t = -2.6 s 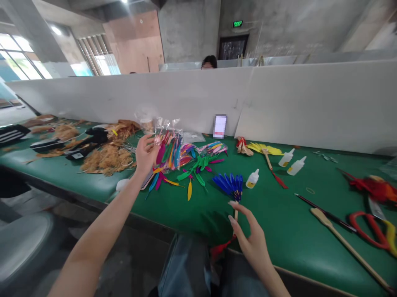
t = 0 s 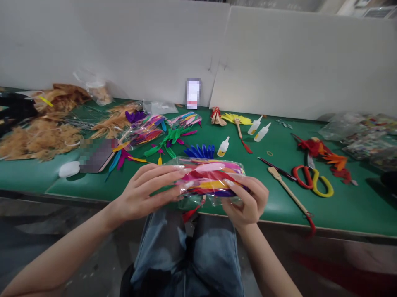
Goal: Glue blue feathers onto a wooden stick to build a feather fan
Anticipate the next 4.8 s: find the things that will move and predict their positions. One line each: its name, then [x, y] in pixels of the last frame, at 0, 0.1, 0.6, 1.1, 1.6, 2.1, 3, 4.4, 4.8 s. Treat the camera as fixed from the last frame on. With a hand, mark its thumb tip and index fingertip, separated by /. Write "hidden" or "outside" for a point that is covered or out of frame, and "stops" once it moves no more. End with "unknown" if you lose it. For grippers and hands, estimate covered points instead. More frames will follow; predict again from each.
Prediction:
clear plastic bag of multicolored feathers: [210, 181] [209, 180] [203, 186] [202, 184] [203, 183] [202, 180] [202, 171] [158, 159] [156, 157]
left hand: [175, 194]/[184, 193] [173, 192]/[184, 189] [177, 181]/[183, 175] [176, 195]/[190, 186] [181, 182]/[185, 183] [182, 174]/[188, 178] [193, 157]/[193, 161] [135, 142]/[139, 147] [144, 141]/[150, 142]
right hand: [228, 190]/[229, 183] [227, 190]/[230, 186] [223, 195]/[221, 187] [223, 193]/[221, 184] [219, 194]/[220, 184] [218, 193]/[218, 182] [211, 188]/[213, 177] [171, 153]/[168, 149] [176, 137]/[167, 136]

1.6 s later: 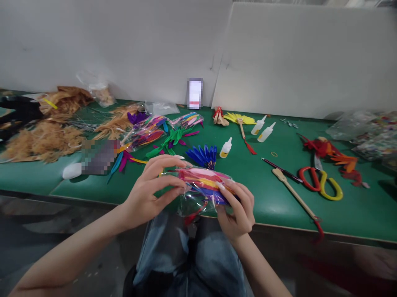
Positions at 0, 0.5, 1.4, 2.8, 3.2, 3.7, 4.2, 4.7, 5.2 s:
clear plastic bag of multicolored feathers: [205, 186] [204, 183] [203, 174] [164, 161] [163, 160] [165, 156] [171, 152] [174, 160] [169, 169]
single blue feather: hidden hidden hidden [150, 168] [154, 166] [152, 163] [144, 158] [156, 187] [156, 167]
left hand: [183, 186]/[186, 187] [184, 178]/[189, 181] [194, 161]/[195, 164] [136, 145]/[139, 149] [145, 144]/[151, 144] [150, 141]/[154, 149] [133, 135]/[136, 140] [159, 151]/[163, 158] [159, 147]/[164, 155]
right hand: [222, 198]/[222, 188] [221, 197]/[221, 185] [214, 191]/[216, 180] [172, 155]/[169, 151] [177, 140]/[168, 138] [174, 135]/[163, 129] [181, 134]/[172, 130] [181, 137]/[171, 132] [174, 137]/[166, 139]

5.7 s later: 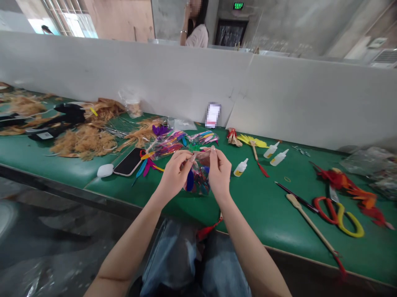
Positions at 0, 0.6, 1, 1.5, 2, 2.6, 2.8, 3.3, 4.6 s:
clear plastic bag of multicolored feathers: [198, 175] [199, 173] [200, 169] [187, 157] [170, 147] stops
single blue feather: [190, 179] [190, 173] [184, 169] [174, 150] [157, 135] [205, 154] [213, 163] [247, 162] [211, 143]
small glue bottle with yellow label: [241, 167] [241, 167] [241, 167] [241, 167] [241, 167] [241, 167] [241, 167] hidden [250, 173]
left hand: [194, 158]/[195, 164] [191, 157]/[195, 160] [185, 155]/[190, 156] [173, 129]/[177, 133] [152, 116]/[161, 124] [206, 151]/[207, 151] [216, 160]/[216, 159] [237, 176]/[230, 169] [213, 150]/[213, 148]
right hand: [213, 149]/[202, 151] [218, 148]/[207, 151] [217, 147]/[208, 148] [204, 138]/[205, 134] [202, 191]/[205, 179] [204, 211]/[210, 191] [244, 186]/[231, 188] [237, 163]/[239, 175] [245, 173]/[246, 173]

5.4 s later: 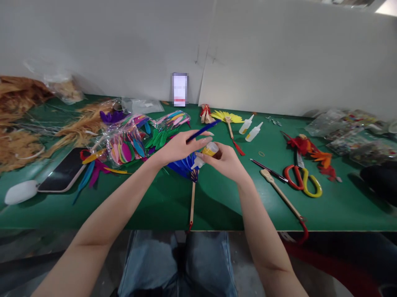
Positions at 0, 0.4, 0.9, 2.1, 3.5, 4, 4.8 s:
single blue feather: [202, 130] [211, 146] [210, 145] [176, 130] [204, 145] [182, 126] [203, 147]
left hand: [209, 141]/[210, 138] [212, 168]/[215, 147] [210, 172]/[215, 146] [185, 137]/[186, 136] [206, 165]/[205, 145] [184, 134]/[194, 136] [209, 168]/[203, 162]
right hand: [199, 156]/[205, 155] [197, 160]/[206, 157] [196, 161]/[205, 160] [199, 157]/[204, 158] [196, 163]/[208, 166] [201, 153]/[203, 154] [201, 167]/[208, 165]

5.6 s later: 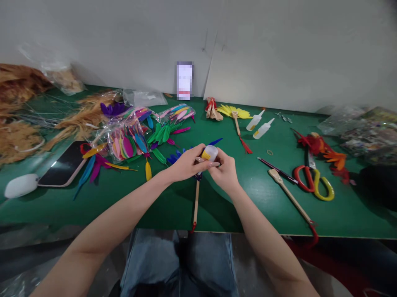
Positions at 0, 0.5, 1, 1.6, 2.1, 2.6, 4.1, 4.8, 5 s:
single blue feather: [213, 144] [215, 142] [218, 138] [216, 143] [217, 143] [207, 141] [207, 212] stops
small glue bottle with yellow label: [209, 154] [210, 153] [215, 149] [211, 155] [213, 154] [213, 151] [210, 155] stops
left hand: [215, 164]/[206, 160] [217, 161]/[208, 159] [221, 156]/[215, 154] [217, 163]/[208, 160] [218, 163]/[209, 158] [215, 158]/[213, 142] [194, 214]/[210, 207] stops
right hand: [206, 164]/[209, 163] [207, 160]/[210, 161] [212, 156]/[218, 160] [207, 163]/[215, 166] [206, 163]/[217, 165] [207, 157]/[220, 162] [202, 160]/[204, 158] [205, 158]/[212, 160] [205, 158]/[214, 162]

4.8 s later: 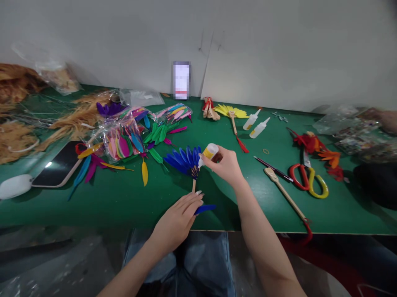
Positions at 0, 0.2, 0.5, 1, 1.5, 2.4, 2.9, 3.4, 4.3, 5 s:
small glue bottle with yellow label: [209, 153] [209, 153] [208, 154] [207, 155] [209, 153] [200, 160] [202, 159] [202, 159] [201, 161] [202, 163]
right hand: [201, 157]/[208, 160] [201, 157]/[210, 161] [200, 158]/[210, 162] [199, 160]/[208, 162] [201, 157]/[205, 157] [193, 167]/[199, 166] [194, 165]/[202, 166] [195, 166]/[203, 166] [194, 168]/[201, 167] [194, 169]/[201, 169]

